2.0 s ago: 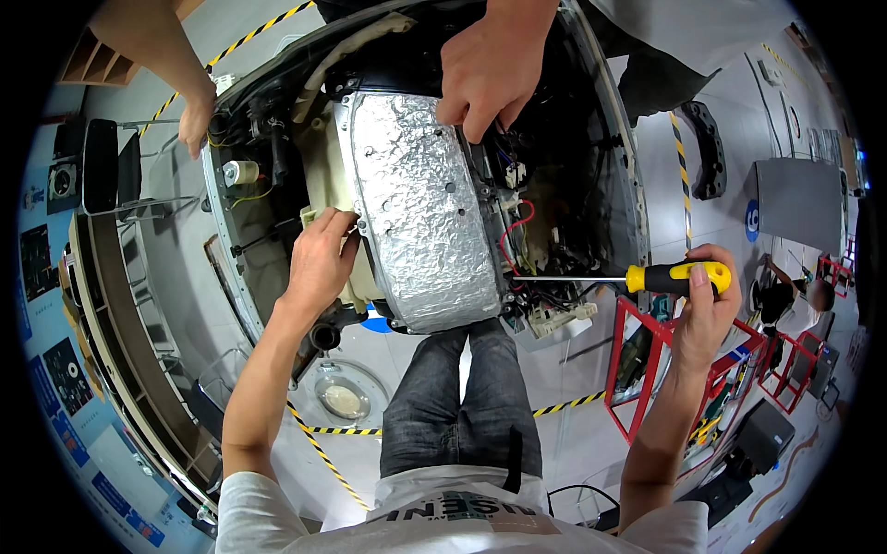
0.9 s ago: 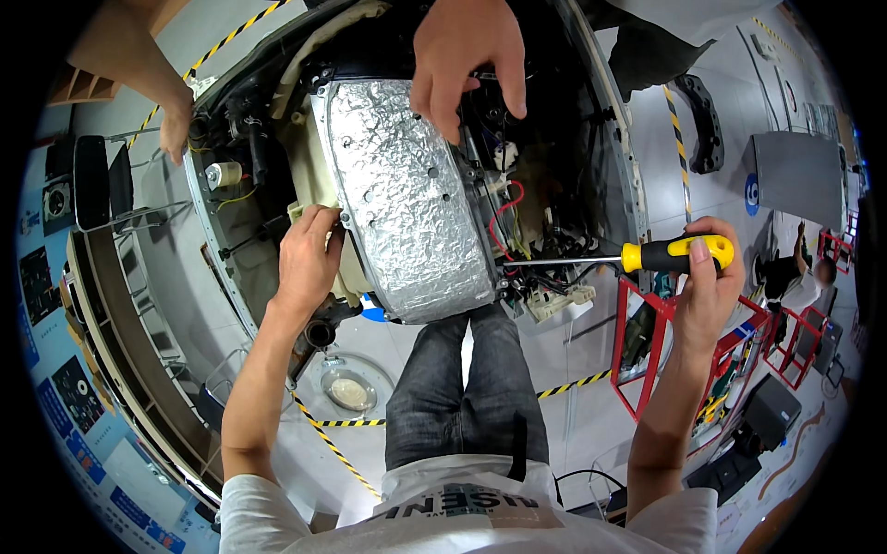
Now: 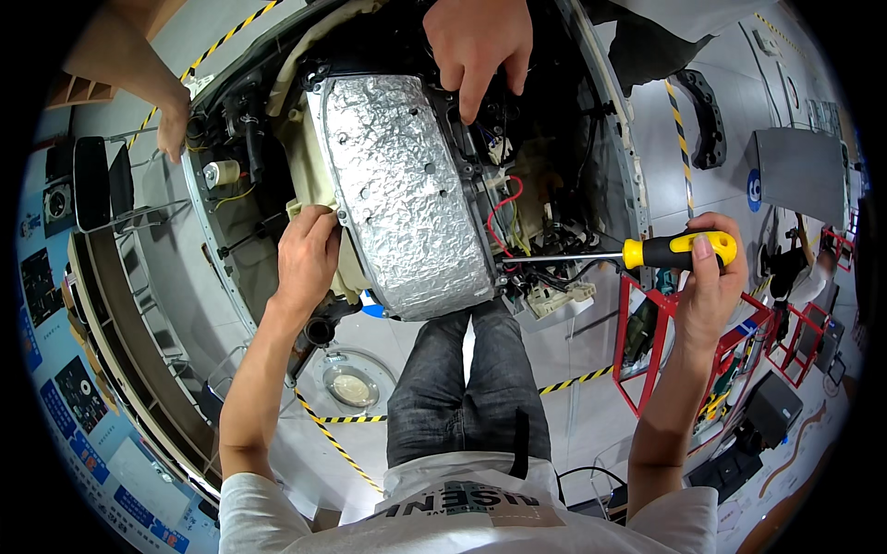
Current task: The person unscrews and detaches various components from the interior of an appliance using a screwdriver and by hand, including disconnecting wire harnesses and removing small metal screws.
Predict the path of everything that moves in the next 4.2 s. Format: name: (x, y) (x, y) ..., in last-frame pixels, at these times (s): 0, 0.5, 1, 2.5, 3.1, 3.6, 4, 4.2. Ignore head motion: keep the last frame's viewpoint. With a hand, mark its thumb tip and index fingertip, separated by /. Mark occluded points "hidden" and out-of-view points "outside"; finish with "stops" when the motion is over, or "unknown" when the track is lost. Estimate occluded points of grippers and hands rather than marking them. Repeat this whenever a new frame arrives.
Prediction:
yellow and black screwdriver: (639, 253) (640, 252) (639, 253) (646, 247) (663, 197) (587, 154) (579, 155) (574, 163)
right hand: (696, 238)/(692, 224) (697, 239)/(693, 224) (698, 237)/(693, 223) (710, 231)/(706, 210) (751, 204)/(754, 169) (643, 147)/(654, 110) (627, 156)/(642, 113) (610, 185)/(632, 128)

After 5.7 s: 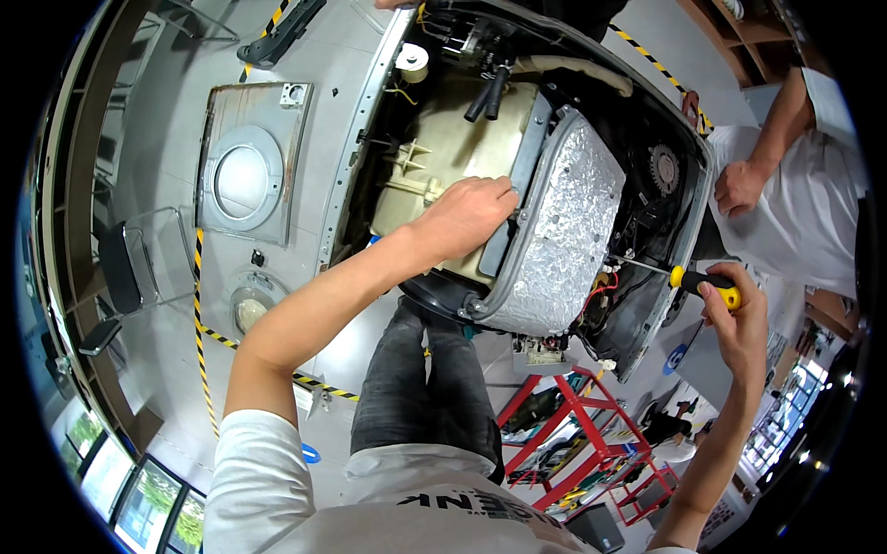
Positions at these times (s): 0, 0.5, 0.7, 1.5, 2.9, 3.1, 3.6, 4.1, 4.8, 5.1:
yellow and black screwdriver: (681, 277) (681, 275) (682, 275) (677, 280) (666, 279) (668, 281) (687, 273) (685, 266) (683, 277) (701, 273)
left hand: (503, 214)/(501, 207) (503, 211)/(506, 200) (477, 179)/(483, 170) (532, 293)/(535, 316) (650, 295)/(638, 272) (661, 300)/(656, 279) (654, 301)/(651, 274) (653, 290)/(655, 260) (664, 301)/(662, 277) (658, 299)/(665, 276)
right hand: (705, 288)/(709, 278) (706, 280)/(711, 273) (706, 281)/(711, 273) (693, 291)/(703, 284) (687, 302)/(697, 289) (716, 355)/(725, 344) (696, 300)/(706, 319) (685, 309)/(691, 313) (693, 308)/(695, 308) (691, 306)/(693, 305)

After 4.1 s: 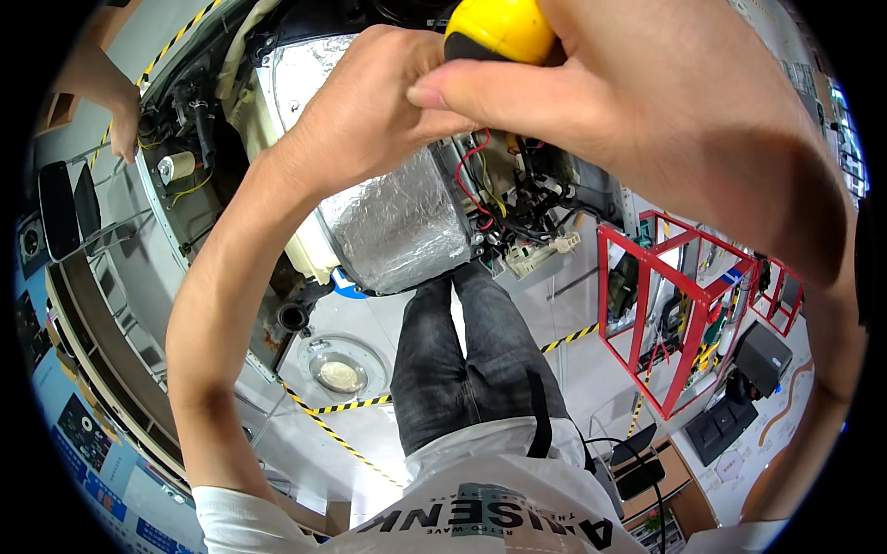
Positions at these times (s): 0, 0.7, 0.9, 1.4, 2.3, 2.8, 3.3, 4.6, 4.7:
yellow and black screwdriver: (485, 44) (504, 59) (527, 24) (526, 19) (506, 68) (512, 75) (503, 79) (513, 86) (499, 48)
left hand: (489, 118)/(453, 81) (514, 119)/(490, 88) (505, 124)/(484, 85) (515, 116)/(481, 71) (520, 122)/(493, 89) (506, 129)/(504, 77) (519, 130)/(506, 77) (512, 123)/(483, 85) (503, 109)/(482, 60)
right hand: (528, 106)/(582, 96) (549, 89)/(586, 81) (538, 90)/(578, 81) (546, 73)/(582, 65) (549, 71)/(579, 60) (554, 88)/(577, 72) (565, 94)/(583, 74) (549, 84)/(564, 59) (544, 84)/(557, 59)

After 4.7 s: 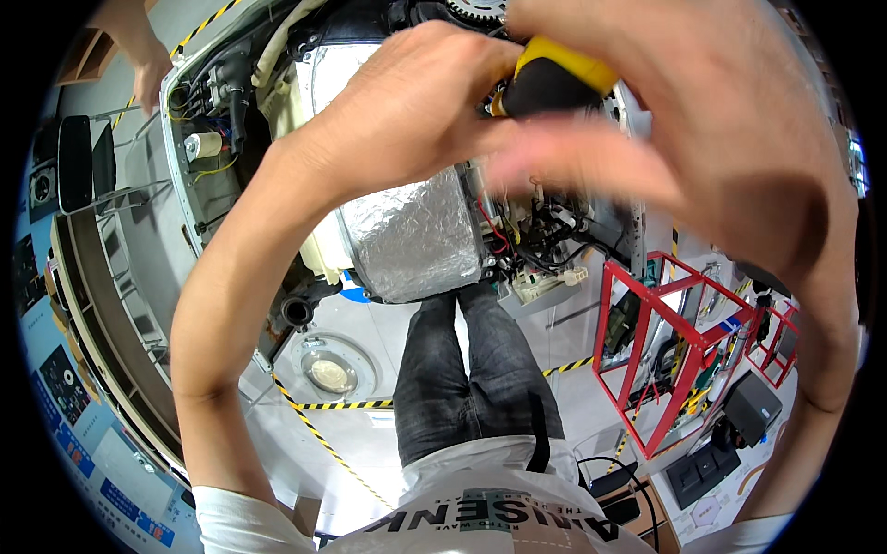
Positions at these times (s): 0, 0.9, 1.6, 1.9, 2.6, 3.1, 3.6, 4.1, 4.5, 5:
yellow and black screwdriver: (541, 86) (552, 72) (530, 92) (538, 87) (509, 60) (514, 68) (315, 59) (184, 275) (241, 305) (380, 364)
small metal screw: hidden hidden hidden hidden hidden hidden hidden hidden (499, 128) (414, 356)
left hand: (535, 144)/(521, 93) (527, 151)/(520, 89) (557, 162)/(565, 108) (556, 164)/(569, 91) (548, 115)/(512, 100) (555, 107)/(514, 105) (470, 61)/(412, 93) (222, 228)/(233, 258) (222, 272)/(264, 299) (366, 330)/(423, 337)
right hand: (579, 129)/(593, 104) (565, 123)/(576, 94) (570, 141)/(575, 107) (575, 142)/(578, 107) (643, 20)/(624, 2) (495, 141)/(496, 137) (479, 151)/(503, 153) (489, 151)/(503, 148) (505, 136)/(513, 135) (432, 389)/(431, 370)

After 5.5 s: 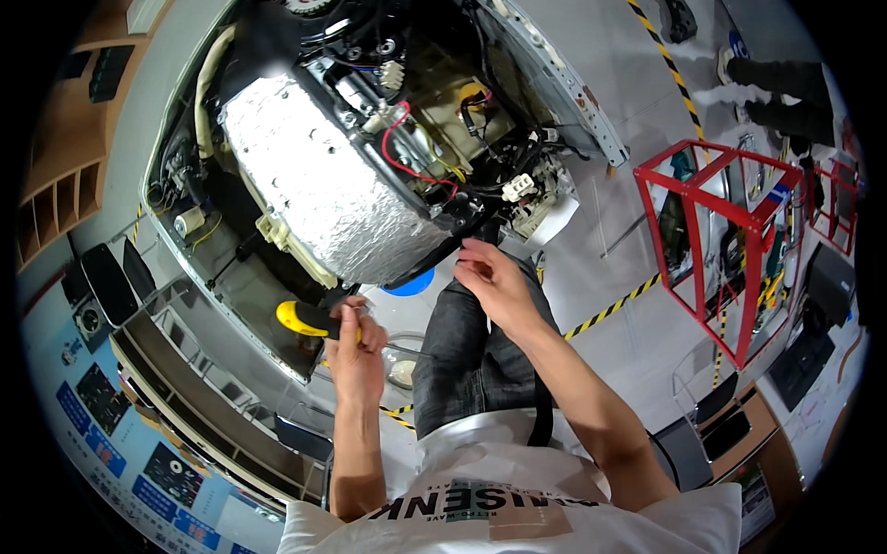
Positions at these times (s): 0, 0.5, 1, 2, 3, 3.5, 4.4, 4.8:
yellow and black screwdriver: (330, 324) (306, 290) (300, 290) (285, 271) (288, 263) (288, 270) (302, 316) (312, 334)
black wire harness with white connector: (518, 187) (518, 187) (518, 187) (518, 187) (518, 187) (518, 187) (485, 147) (472, 161)
left hand: (344, 308)/(358, 305) (326, 266)/(328, 279) (319, 267)/(323, 284) (300, 255)/(313, 278) (301, 251)/(312, 267) (309, 257)/(317, 274) (311, 291)/(327, 298) (320, 312)/(337, 317)
right hand: (454, 266)/(458, 248) (418, 253)/(435, 229) (423, 247)/(448, 226) (398, 260)/(421, 213) (362, 255)/(396, 174) (359, 263)/(389, 178) (423, 178)/(431, 152) (428, 174)/(439, 163)

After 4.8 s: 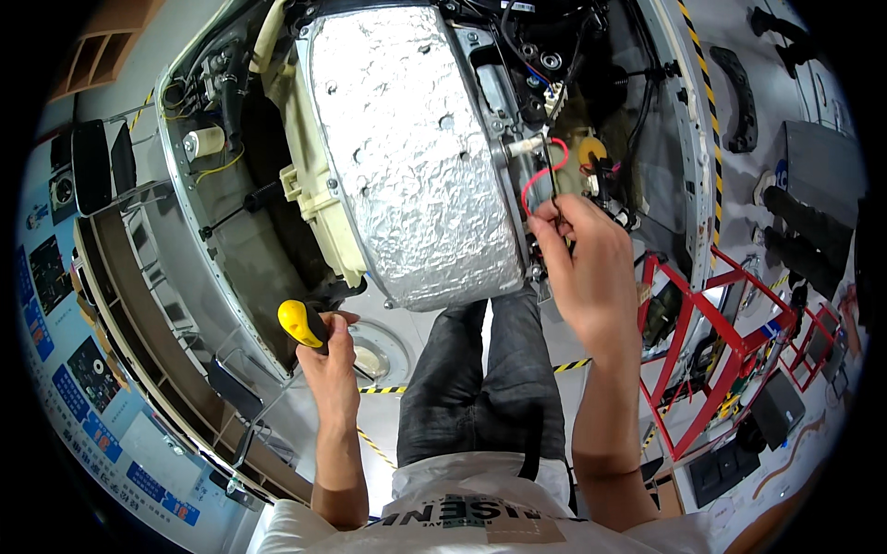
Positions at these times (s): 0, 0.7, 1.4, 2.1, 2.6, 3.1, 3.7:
yellow and black screwdriver: (317, 334) (518, 409) (583, 400) (575, 356) (570, 345) (573, 350) (546, 392)
black wire harness with white connector: (561, 216) (589, 252) stops
left hand: (336, 314)/(349, 321) (514, 422)/(510, 402) (523, 352)/(518, 371) (441, 298)/(473, 280) (448, 288)/(470, 285) (446, 294)/(474, 292) (441, 359)/(459, 357)
right hand: (537, 224)/(551, 217) (522, 426)/(533, 392) (622, 400)/(612, 387) (621, 378)/(611, 358) (611, 370)/(603, 346) (618, 378)/(607, 354) (594, 420)/(586, 388)

